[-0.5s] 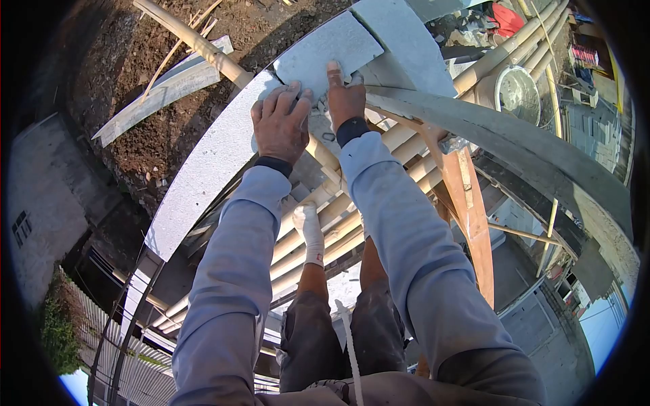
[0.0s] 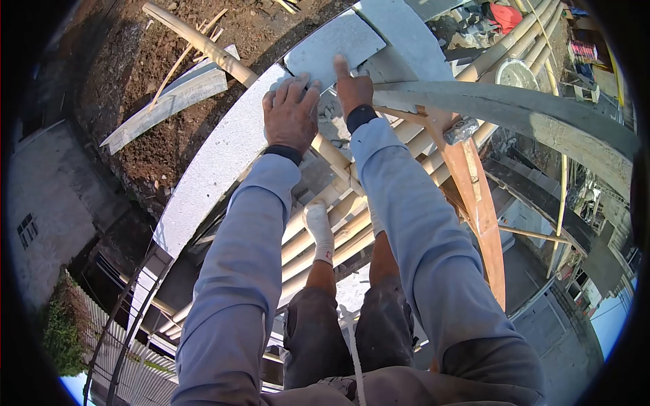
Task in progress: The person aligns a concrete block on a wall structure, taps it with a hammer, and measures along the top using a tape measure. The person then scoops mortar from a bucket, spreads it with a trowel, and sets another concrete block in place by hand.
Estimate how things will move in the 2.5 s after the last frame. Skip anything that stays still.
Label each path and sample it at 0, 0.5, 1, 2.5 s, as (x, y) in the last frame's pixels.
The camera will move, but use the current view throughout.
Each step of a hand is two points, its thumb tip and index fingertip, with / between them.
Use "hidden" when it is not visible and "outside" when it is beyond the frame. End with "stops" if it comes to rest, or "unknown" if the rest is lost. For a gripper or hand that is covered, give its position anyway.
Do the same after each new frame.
left hand: (316, 102)/(318, 86) (313, 108)/(318, 84) (314, 109)/(320, 83) (304, 113)/(292, 94)
right hand: (334, 61)/(359, 73) (359, 201)/(380, 200) (375, 213)/(393, 205) (435, 196)/(441, 192)

